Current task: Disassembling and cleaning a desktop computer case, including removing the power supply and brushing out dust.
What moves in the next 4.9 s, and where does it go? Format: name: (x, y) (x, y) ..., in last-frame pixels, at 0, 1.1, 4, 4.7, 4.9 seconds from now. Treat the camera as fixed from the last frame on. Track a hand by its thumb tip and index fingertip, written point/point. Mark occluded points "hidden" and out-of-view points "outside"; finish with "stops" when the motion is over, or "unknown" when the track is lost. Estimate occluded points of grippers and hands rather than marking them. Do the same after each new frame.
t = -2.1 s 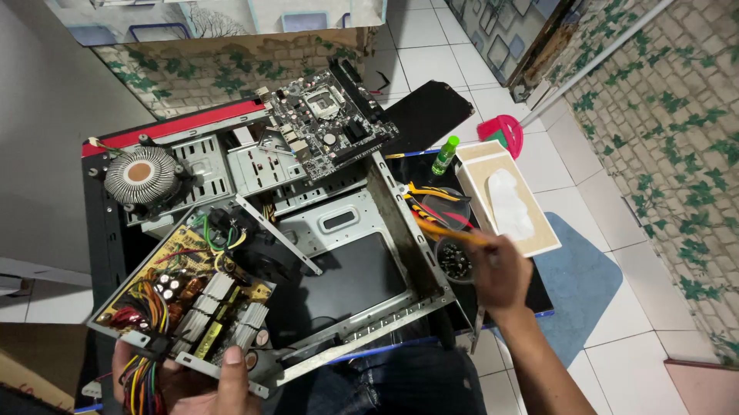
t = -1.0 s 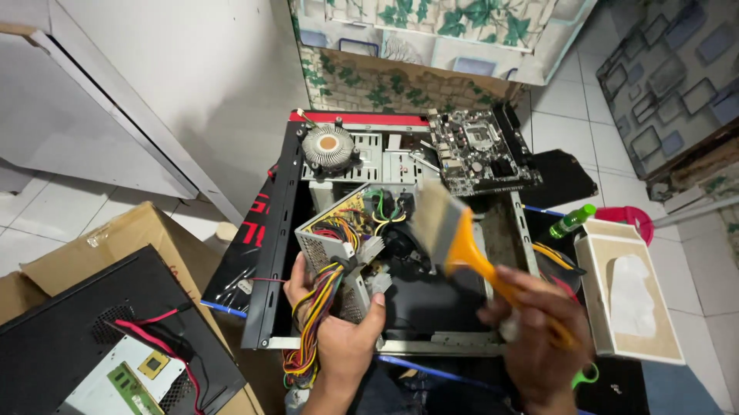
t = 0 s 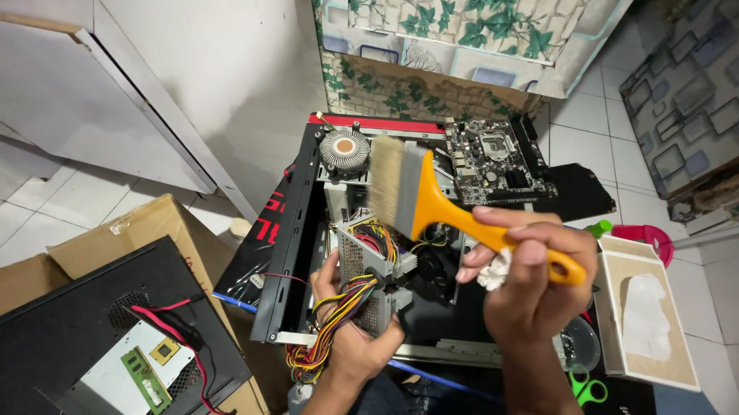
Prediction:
open power supply unit with cables: (375, 271) (370, 271) outside outside (2, 379)
orange-handled paintbrush: (439, 207) (477, 253) (492, 293) (483, 293) (484, 294)
crumpled white tissue: (495, 271) (559, 311) (557, 324) (535, 329) (536, 331)
left hand: (389, 318)/(336, 251) (393, 310)/(339, 250) outside outside outside
right hand: (533, 242)/(517, 237) (597, 280)/(560, 267) (564, 290)/(533, 289) (562, 302)/(558, 298) (562, 303)/(559, 300)

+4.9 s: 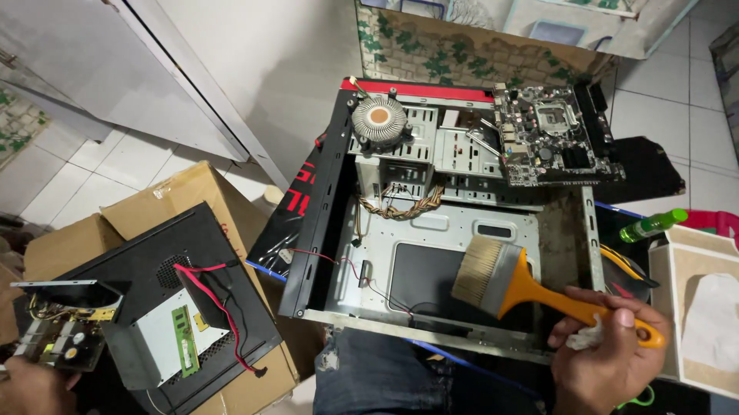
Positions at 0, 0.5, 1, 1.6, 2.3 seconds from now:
left hand: (73, 376)/(26, 365) (40, 339)/(42, 345) unknown
right hand: (622, 309)/(617, 304) (625, 311)/(619, 311) (622, 311)/(617, 314) (617, 315)/(615, 314) (626, 317)/(625, 321)

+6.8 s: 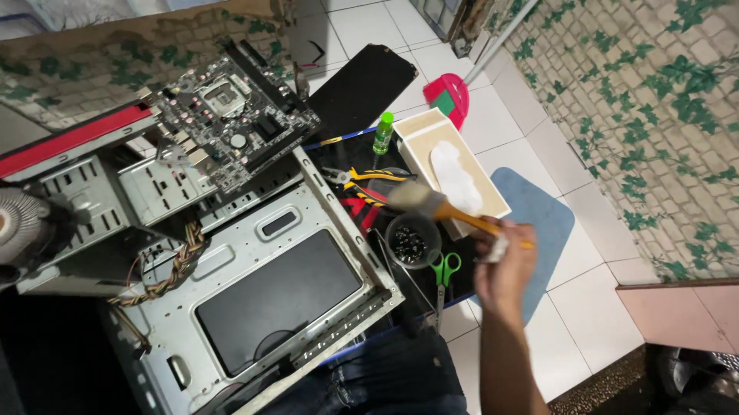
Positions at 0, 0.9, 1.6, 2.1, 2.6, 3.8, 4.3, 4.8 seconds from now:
orange-handled paintbrush: (453, 213) (396, 218) stops
crumpled white tissue: (497, 249) hidden hidden (481, 326) (504, 335) hidden hidden hidden
thin metal rod: (406, 272) (406, 272) (416, 287) (418, 290) (472, 280) (375, 318) (316, 391) outside
right hand: (510, 220)/(512, 228) (472, 258)/(474, 270) (439, 323)/(433, 314) (449, 322)/(445, 317) (495, 329)/(493, 317) (435, 350)/(439, 351) unknown

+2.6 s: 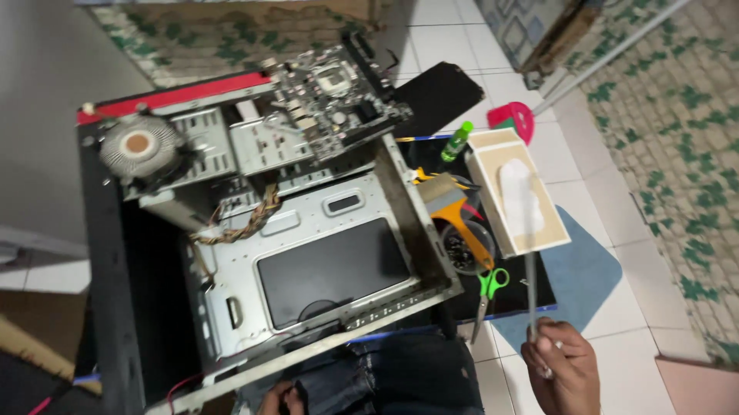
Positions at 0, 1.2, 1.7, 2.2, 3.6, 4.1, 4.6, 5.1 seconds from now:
crumpled white tissue: (550, 352) hidden hidden hidden hidden hidden (472, 309) (402, 291)
thin metal rod: (531, 288) (415, 310) (349, 365) outside hidden hidden outside outside
left hand: (293, 391)/(292, 383) (288, 403)/(287, 389) outside/(283, 407) outside (8, 375)/outside outside (132, 209)/(144, 217) (296, 169)/(287, 119)
right hand: (541, 343)/(541, 332) (465, 357)/(467, 361) unknown

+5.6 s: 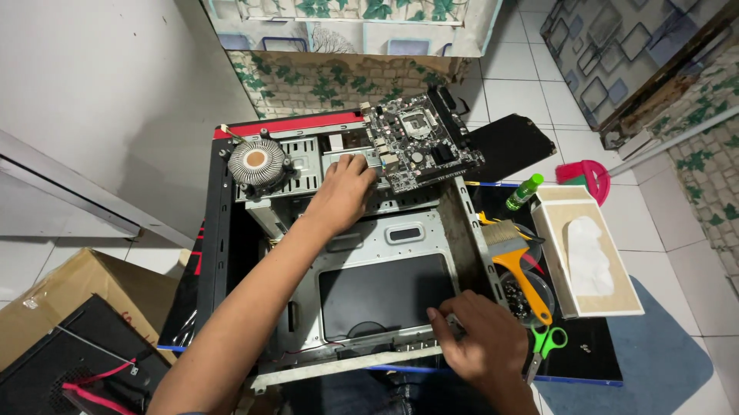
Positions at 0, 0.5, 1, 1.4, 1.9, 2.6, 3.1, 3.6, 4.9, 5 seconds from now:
crumpled white tissue: (455, 325) (453, 325) (454, 326) (453, 326) (444, 315) (432, 300) (433, 307) (444, 295) (444, 308) (444, 309)
metal I/O shield plate: (364, 161) (361, 159) (367, 169) (358, 188) (352, 275) (357, 298) (367, 318) (356, 324) (356, 333) (356, 332)
left hand: (364, 189)/(368, 179) (350, 193)/(368, 157) (346, 166)/(364, 150) (328, 184)/(340, 165) (313, 256)/(330, 235) (323, 271)/(334, 256) (317, 307)/(343, 304) (307, 323)/(334, 326) (305, 342)/(324, 344) (304, 339)/(325, 344)
right hand: (435, 309)/(443, 317) (435, 313)/(443, 318) (435, 315)/(443, 317) (434, 315)/(441, 318) (444, 311)/(443, 303) (413, 307)/(408, 299) (413, 313)/(416, 317) (423, 294)/(421, 288) (425, 313)/(418, 300) (425, 314)/(417, 300)

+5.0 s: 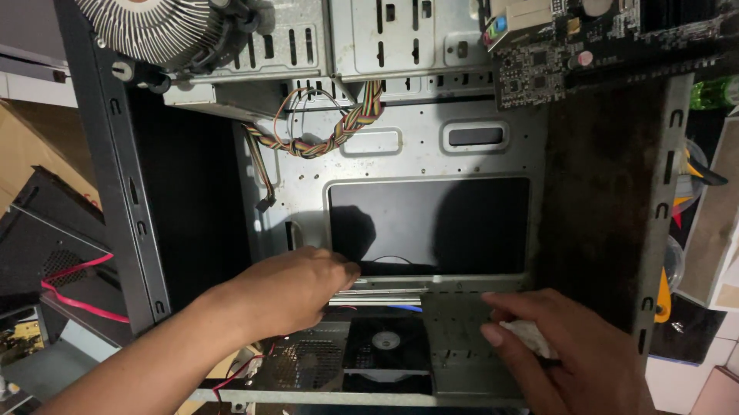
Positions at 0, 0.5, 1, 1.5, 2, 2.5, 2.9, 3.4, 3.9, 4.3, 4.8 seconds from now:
crumpled white tissue: (528, 337) (527, 337) (526, 337) (519, 333) (514, 333) (484, 353) (462, 369) (435, 386) (435, 376) (436, 373) hidden
left hand: (308, 293)/(336, 301) (309, 296)/(338, 309) (307, 296)/(330, 313) (315, 298)/(318, 311) (320, 295)/(344, 299) (355, 316)/(331, 310) outside/(332, 331) outside/(299, 380) outside/(302, 352) outside/(298, 354) outside/(303, 351)
right hand: (491, 334)/(482, 298) (491, 336)/(483, 297) (491, 335)/(481, 297) (487, 332)/(479, 299) (477, 333)/(467, 302) outside/(427, 337) outside/(422, 328) outside/(394, 369) outside/(400, 358) outside/(404, 347) (398, 327)/(416, 292)

